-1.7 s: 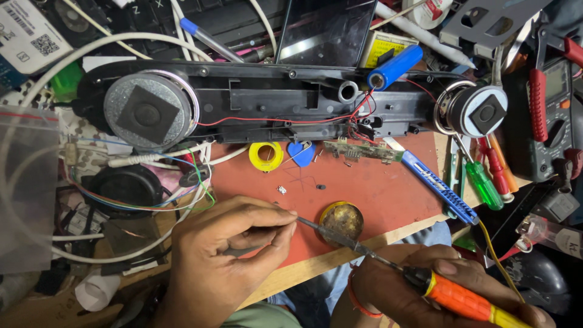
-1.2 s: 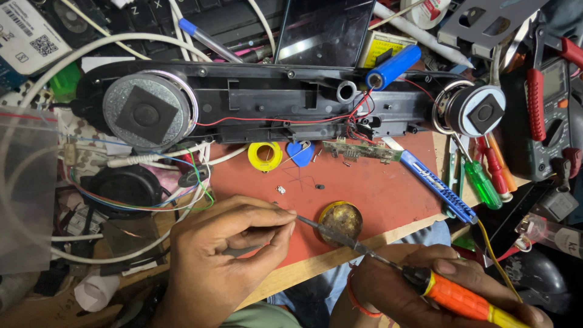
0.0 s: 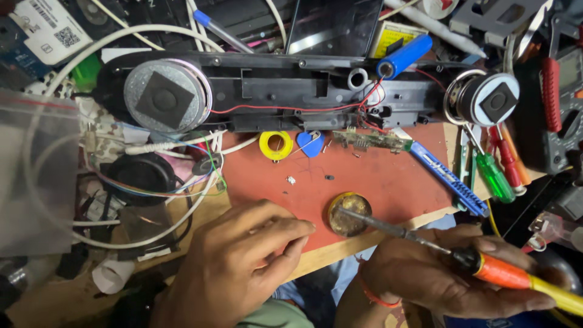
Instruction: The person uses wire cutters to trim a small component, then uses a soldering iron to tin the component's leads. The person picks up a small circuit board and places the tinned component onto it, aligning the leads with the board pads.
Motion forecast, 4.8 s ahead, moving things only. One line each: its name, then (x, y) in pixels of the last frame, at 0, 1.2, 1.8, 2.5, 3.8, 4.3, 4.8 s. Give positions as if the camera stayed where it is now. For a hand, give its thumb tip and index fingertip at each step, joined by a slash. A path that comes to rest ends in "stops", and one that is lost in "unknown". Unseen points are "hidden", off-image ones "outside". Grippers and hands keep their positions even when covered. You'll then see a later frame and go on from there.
orange and yellow soldering iron: (485, 267) (501, 295) (485, 291) (440, 318) (441, 323) (439, 326) outside
tiny metal connector: (313, 228) (288, 237) (290, 239) (287, 237) (283, 234) stops
left hand: (301, 241)/(304, 225) (269, 249)/(278, 232) (278, 249)/(279, 234) (277, 249)/(279, 231) (272, 253)/(272, 238) (273, 251)/(268, 242) (274, 255)/(267, 244)
right hand: (509, 292)/(552, 295) (504, 267)/outside (513, 265)/outside (494, 300)/(501, 284) (480, 312)/(489, 310) (471, 308)/(489, 326) (482, 311)/(492, 310)

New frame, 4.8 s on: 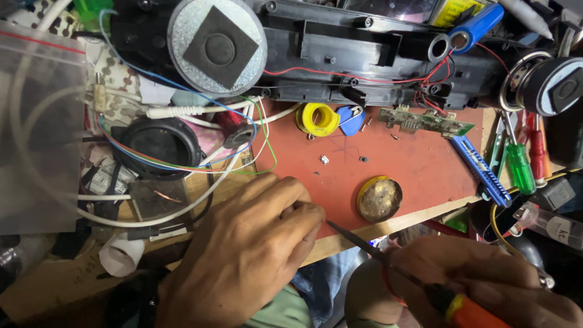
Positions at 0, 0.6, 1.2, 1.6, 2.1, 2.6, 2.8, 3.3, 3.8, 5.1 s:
orange and yellow soldering iron: (460, 311) (459, 307) (476, 312) (498, 327) (471, 319) (456, 312) (448, 306) (450, 298) (449, 307) outside
left hand: (314, 238)/(309, 227) (311, 240)/(311, 224) (313, 239)/(314, 224) (313, 244)/(312, 233) (311, 240)/(311, 231) (312, 235)/(303, 230) (310, 236)/(300, 232) (307, 237)/(302, 228) (310, 238)/(306, 228) (330, 277)/(296, 278)
right hand: (480, 291)/(489, 291) (480, 289)/(492, 301) (507, 310)/(524, 314) outside/(528, 323) (458, 282)/(493, 286) (451, 276)/(483, 302) (468, 296)/(485, 321) (466, 283)/(489, 290) (489, 315)/(491, 327) (509, 295)/outside

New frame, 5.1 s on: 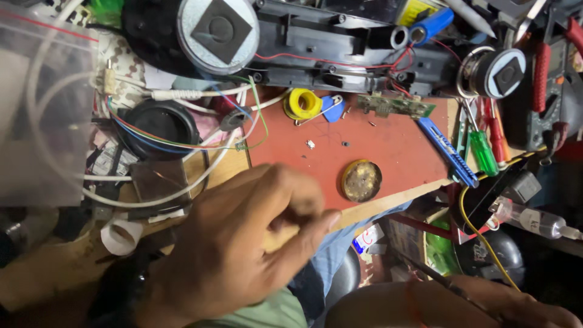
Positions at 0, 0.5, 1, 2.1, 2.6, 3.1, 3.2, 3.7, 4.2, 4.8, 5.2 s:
orange and yellow soldering iron: (474, 303) (529, 327) (482, 248) (424, 291) (420, 289) (464, 304) (484, 312) (485, 258) (490, 233) (457, 240) (435, 255)
tiny metal connector: hidden hidden (318, 212) (312, 211) (308, 206) (319, 197) (322, 196) (333, 187) (339, 172) (336, 166) (341, 169)
left hand: (324, 223)/(295, 220) (303, 228)/(330, 199) (306, 211)/(317, 192) (297, 219)/(302, 211) (294, 220)/(300, 210) (305, 218)/(301, 204) (304, 218)/(302, 202) (324, 193)/(329, 180) (328, 179)/(335, 162) stops
right hand: (486, 267)/(549, 294) (560, 310)/outside (570, 298)/outside (479, 267)/outside (472, 262)/(520, 327) (493, 270)/outside (505, 274)/outside (504, 245)/(566, 307) (510, 212)/(581, 267) (468, 216)/(490, 247) (449, 235)/(454, 262)

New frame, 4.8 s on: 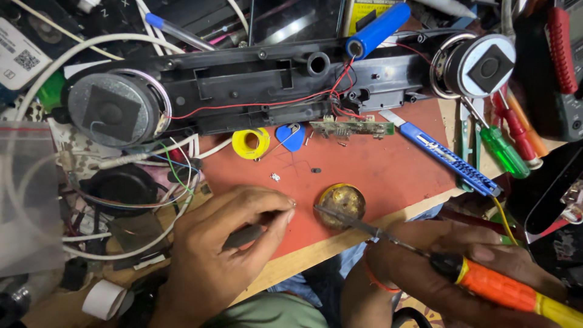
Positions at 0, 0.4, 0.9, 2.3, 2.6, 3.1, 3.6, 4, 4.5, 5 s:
orange and yellow soldering iron: (470, 274) (464, 280) (459, 283) (465, 266) (468, 265) (463, 268) (457, 270) (436, 279) (428, 284) (425, 283)
left hand: (286, 217)/(284, 202) (285, 218)/(284, 203) (283, 219)/(283, 202) (293, 273)/(295, 260) (287, 265)/(284, 250) (283, 224)/(281, 204) (273, 218)/(275, 205) (274, 215)/(276, 202) stops
right hand: (485, 240)/(512, 287) (481, 254)/(488, 289) (454, 244)/(439, 267) (470, 280)/(488, 251) (478, 287)/(481, 251) (478, 239)/(515, 289) (473, 234)/(501, 300) (465, 241)/(489, 304) (462, 247)/(486, 309) (463, 250)/(487, 312)

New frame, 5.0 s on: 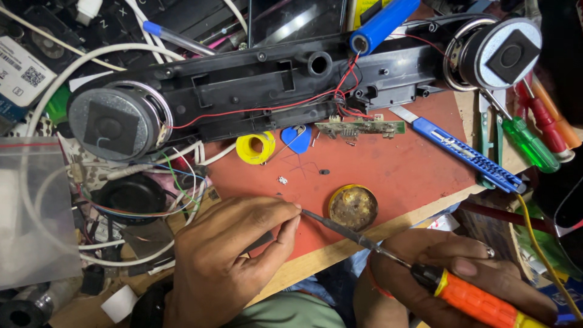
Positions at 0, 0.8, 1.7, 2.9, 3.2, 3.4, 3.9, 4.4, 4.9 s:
orange and yellow soldering iron: (448, 286) (447, 287) (450, 290) (447, 287) (453, 284) (453, 282) (446, 287) outside hidden
tiny metal connector: (300, 210) (300, 211) (300, 212) (301, 212) (301, 212) (299, 212) (301, 212) (274, 211) (273, 241)
left hand: (290, 219)/(288, 206) (288, 219)/(287, 210) (288, 219)/(286, 210) (285, 219)/(286, 210) (286, 220)/(287, 206) (287, 217)/(286, 203) (291, 215)/(290, 203) (267, 212)/(268, 205) (262, 250)/(262, 237)
right hand: (489, 251)/(519, 319) (485, 250)/(517, 319) (482, 247)/(514, 312) (481, 248)/(515, 314) (480, 248)/(515, 314) (481, 248)/(518, 315) (481, 249)/(517, 315) outside unknown

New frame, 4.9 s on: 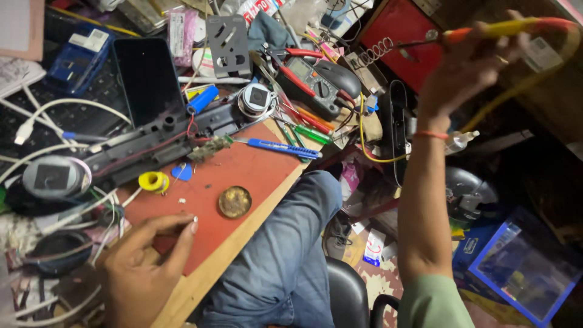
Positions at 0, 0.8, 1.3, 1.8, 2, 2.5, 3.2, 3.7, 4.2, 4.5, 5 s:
orange and yellow soldering iron: (469, 34) (411, 29) (411, 29) (411, 29) (411, 29) hidden hidden hidden hidden hidden hidden
small green circuit board: (210, 149) (210, 149) (210, 149) (231, 131) (230, 130) (227, 129) (227, 133) (231, 145) stops
tiny metal connector: (195, 219) (239, 212) (266, 182) (293, 153) (292, 143) (258, 128) (239, 119) (235, 134) (231, 135) (231, 137) (234, 142)
left hand: (190, 230)/(186, 219) (238, 227)/(230, 206) (245, 205)/(236, 191) (213, 147)/(210, 118) (217, 145)/(212, 120) (210, 146)/(213, 111) (215, 135)/(209, 106) (222, 142)/(207, 119) (226, 143)/(216, 124) (227, 143)/(216, 125) (229, 146)/(214, 130)
right hand: (487, 18)/(522, 7) (254, 211)/(249, 203) (267, 198)/(269, 191) (298, 149)/(299, 142) (297, 140)/(299, 134) (268, 125)/(266, 119) (243, 120)/(243, 110) (240, 136)/(239, 126) (240, 137)/(235, 125) (241, 139)/(236, 127) (240, 146)/(237, 133)

